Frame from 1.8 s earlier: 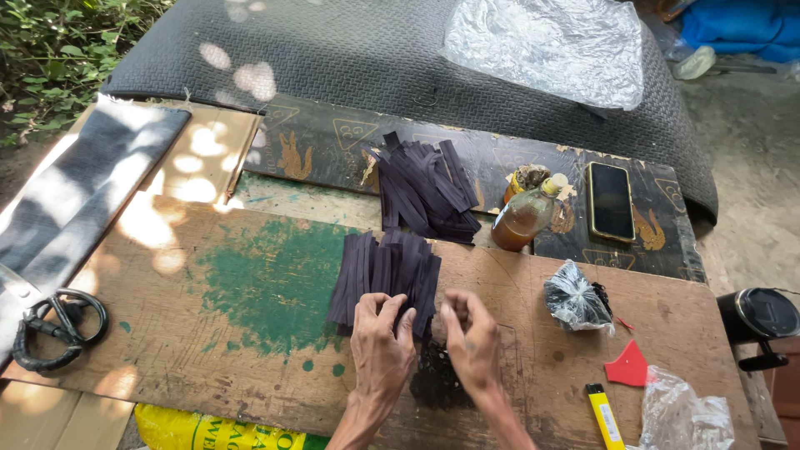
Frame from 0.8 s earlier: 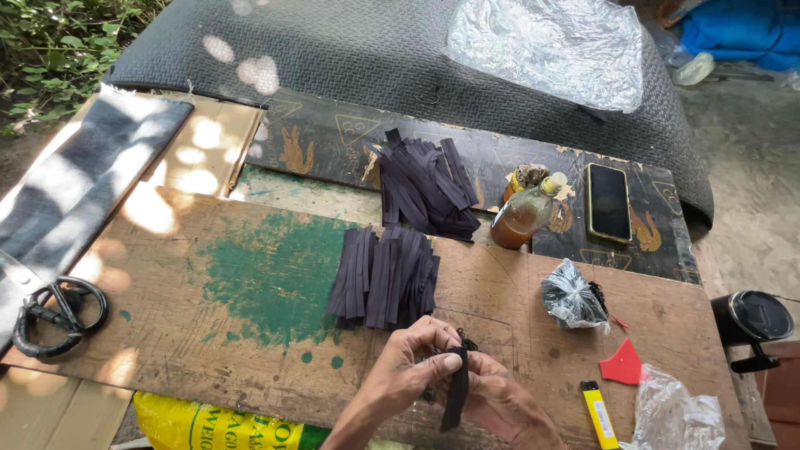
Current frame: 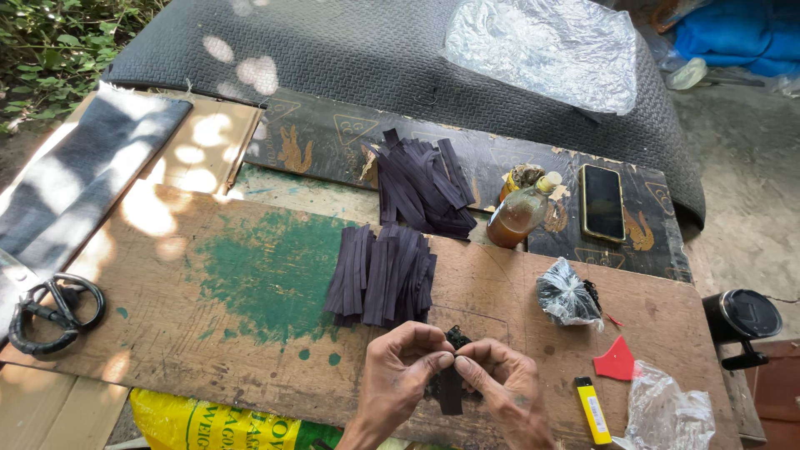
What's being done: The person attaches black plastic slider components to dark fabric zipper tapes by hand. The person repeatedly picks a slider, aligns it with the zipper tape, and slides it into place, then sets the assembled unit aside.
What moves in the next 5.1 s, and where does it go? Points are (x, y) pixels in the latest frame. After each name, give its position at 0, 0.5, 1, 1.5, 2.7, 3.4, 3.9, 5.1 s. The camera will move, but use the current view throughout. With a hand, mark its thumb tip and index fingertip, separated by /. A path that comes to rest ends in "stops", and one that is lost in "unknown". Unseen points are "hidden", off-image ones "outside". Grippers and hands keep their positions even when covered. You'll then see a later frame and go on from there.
dark zipper tape: (450, 385) (450, 380) (453, 371) (428, 400) (407, 395) (427, 403) (433, 412) (429, 400)
black plastic zipper slider: hidden hidden hidden hidden (444, 322) (476, 340) (448, 376) (443, 357)
left hand: (451, 359)/(446, 342) (445, 355)/(438, 365) (464, 369)/(458, 357) (441, 377)/(437, 371) (418, 365)/(422, 363) (433, 367)/(439, 369) (440, 381)/(443, 387) (432, 361)/(439, 369)
right hand: (461, 362)/(457, 357) (462, 366)/(458, 361) (466, 350)/(459, 352) (470, 347)/(462, 341) (453, 325)/(444, 317) (479, 341)/(467, 333) (458, 381)/(455, 372) (449, 367)/(445, 350)

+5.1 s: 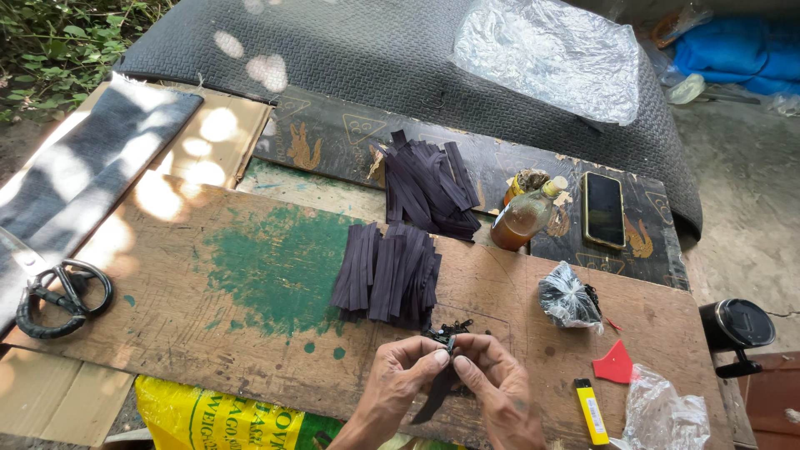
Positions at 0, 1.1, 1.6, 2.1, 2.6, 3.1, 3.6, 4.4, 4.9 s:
dark zipper tape: (438, 391) (449, 395) (443, 396) (444, 399) (444, 399) (446, 404) stops
black plastic zipper slider: (451, 350) (453, 376) (450, 381) (454, 369) stops
left hand: (442, 353)/(449, 361) (443, 377)/(445, 384) (445, 379)/(445, 385) (444, 372)/(450, 378) stops
right hand: (458, 360)/(453, 344) (464, 385)/(457, 346) (455, 392)/(447, 385) (465, 380)/(459, 361) (464, 384)/(458, 365) (463, 386)/(456, 372) (464, 379)/(457, 375) (471, 385)/(462, 372) (467, 385)/(462, 369)

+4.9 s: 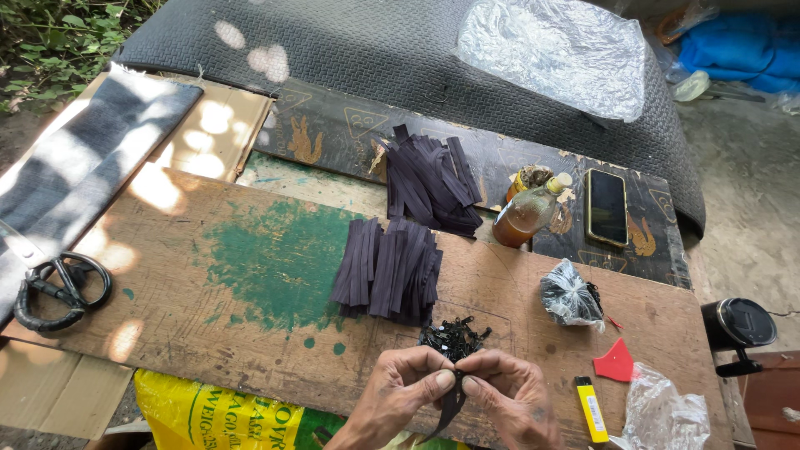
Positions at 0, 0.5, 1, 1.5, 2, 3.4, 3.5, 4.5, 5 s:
dark zipper tape: (450, 405) (448, 404) (448, 403) (448, 403) (449, 404) (442, 408) (442, 408) (442, 392) (443, 386)
left hand: (449, 375)/(452, 378) (447, 374)/(452, 380) (448, 374)/(452, 380) (447, 374)/(449, 381) (448, 377)/(450, 381) (451, 375)/(450, 385) (453, 373)/(451, 381) (447, 355)/(449, 360) (445, 346)/(449, 353)
right hand: (469, 384)/(463, 368) (466, 386)/(460, 372) (469, 385)/(460, 370) (467, 385)/(458, 372) (466, 385)/(463, 373) (466, 385)/(467, 383) (465, 381)/(464, 378) (467, 369)/(466, 363) (468, 367)/(468, 358)

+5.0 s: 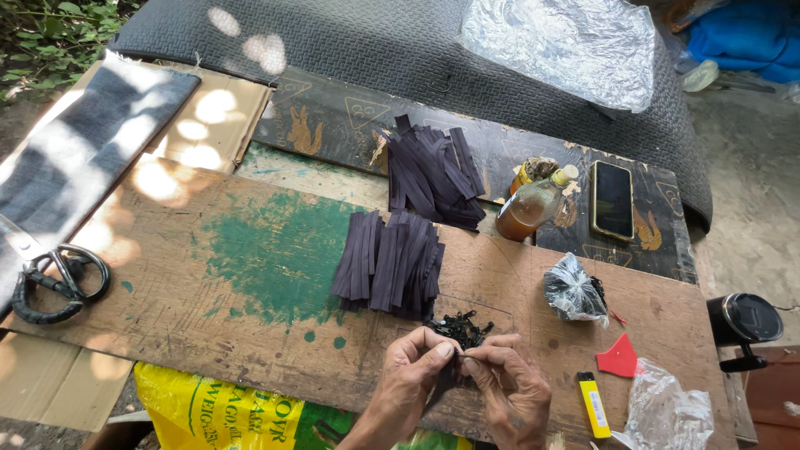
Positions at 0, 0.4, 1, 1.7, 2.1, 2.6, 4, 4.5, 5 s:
dark zipper tape: (444, 382) (438, 378) (443, 385) (449, 379) (431, 378) (422, 394) (432, 390) (446, 387) (444, 402)
black plastic zipper slider: hidden hidden hidden hidden hidden hidden (493, 336) (462, 364) (458, 369)
left hand: (446, 343)/(450, 350) (438, 340)/(441, 346) (451, 366)/(458, 348) (462, 370)/(461, 359) (438, 358)/(441, 349) (429, 364)/(433, 367) (439, 360)/(444, 359) (451, 374)/(453, 372) (451, 374)/(454, 379)
right hand: (469, 364)/(469, 355) (456, 368)/(457, 363) (454, 361)/(458, 355) (465, 363)/(465, 352) (496, 352)/(496, 346) (495, 323)/(490, 316) (505, 346)/(502, 334) (475, 368)/(472, 358) (467, 373)/(464, 364)

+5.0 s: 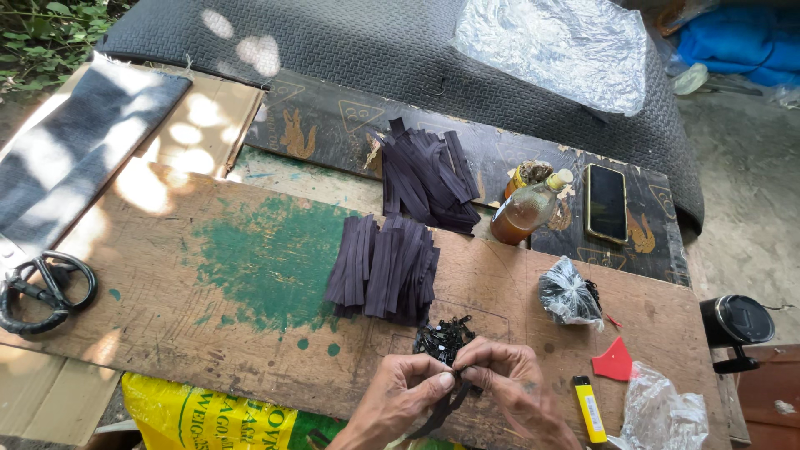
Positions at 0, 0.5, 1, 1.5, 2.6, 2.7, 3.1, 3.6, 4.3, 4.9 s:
dark zipper tape: (442, 406) (440, 404) (437, 389) (448, 388) (447, 398) (446, 402) (444, 408) stops
black plastic zipper slider: (456, 373) (455, 368) (448, 352) (453, 374) (455, 385) (454, 386) (454, 392) stops
left hand: (449, 378)/(452, 382) (450, 373)/(454, 379) (437, 356)/(440, 368) (446, 370)/(446, 380) (449, 385)/(444, 392) (450, 387)/(445, 394) (448, 391)/(441, 399) stops
right hand: (465, 377)/(462, 367) (463, 377)/(457, 370) (461, 372)/(455, 355) (469, 386)/(467, 356) (465, 397)/(462, 363) (466, 397)/(463, 361) (463, 403)/(459, 363) stops

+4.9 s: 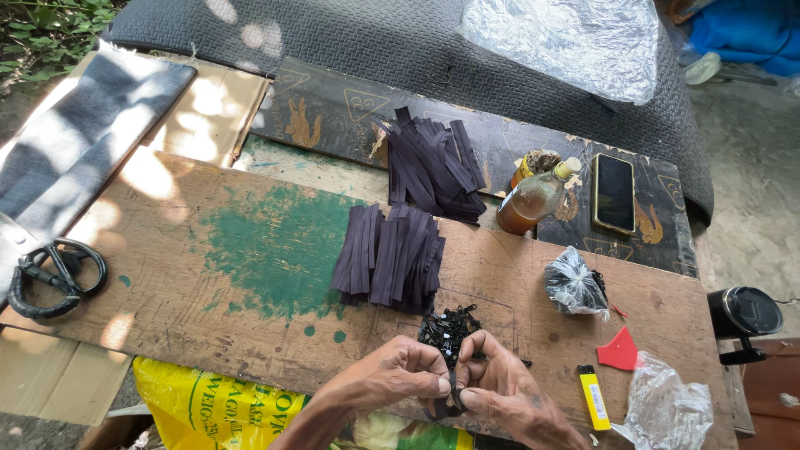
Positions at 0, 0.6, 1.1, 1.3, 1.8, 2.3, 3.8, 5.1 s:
dark zipper tape: (448, 400) (446, 403) (445, 382) (447, 383) (447, 386) (446, 385) (444, 387) (454, 397)
black plastic zipper slider: (455, 386) (452, 387) (456, 357) (456, 357) (458, 357) (457, 357) (456, 358) (460, 363)
left hand: (447, 386)/(444, 392) (445, 386)/(441, 394) (450, 362)/(449, 370) (449, 362)/(451, 371) (450, 360)/(455, 364) (450, 360)/(453, 366) (449, 361)/(453, 365) (455, 362)/(457, 371)
right hand: (468, 393)/(462, 358) (465, 389)/(459, 359) (466, 371)/(459, 357) stops

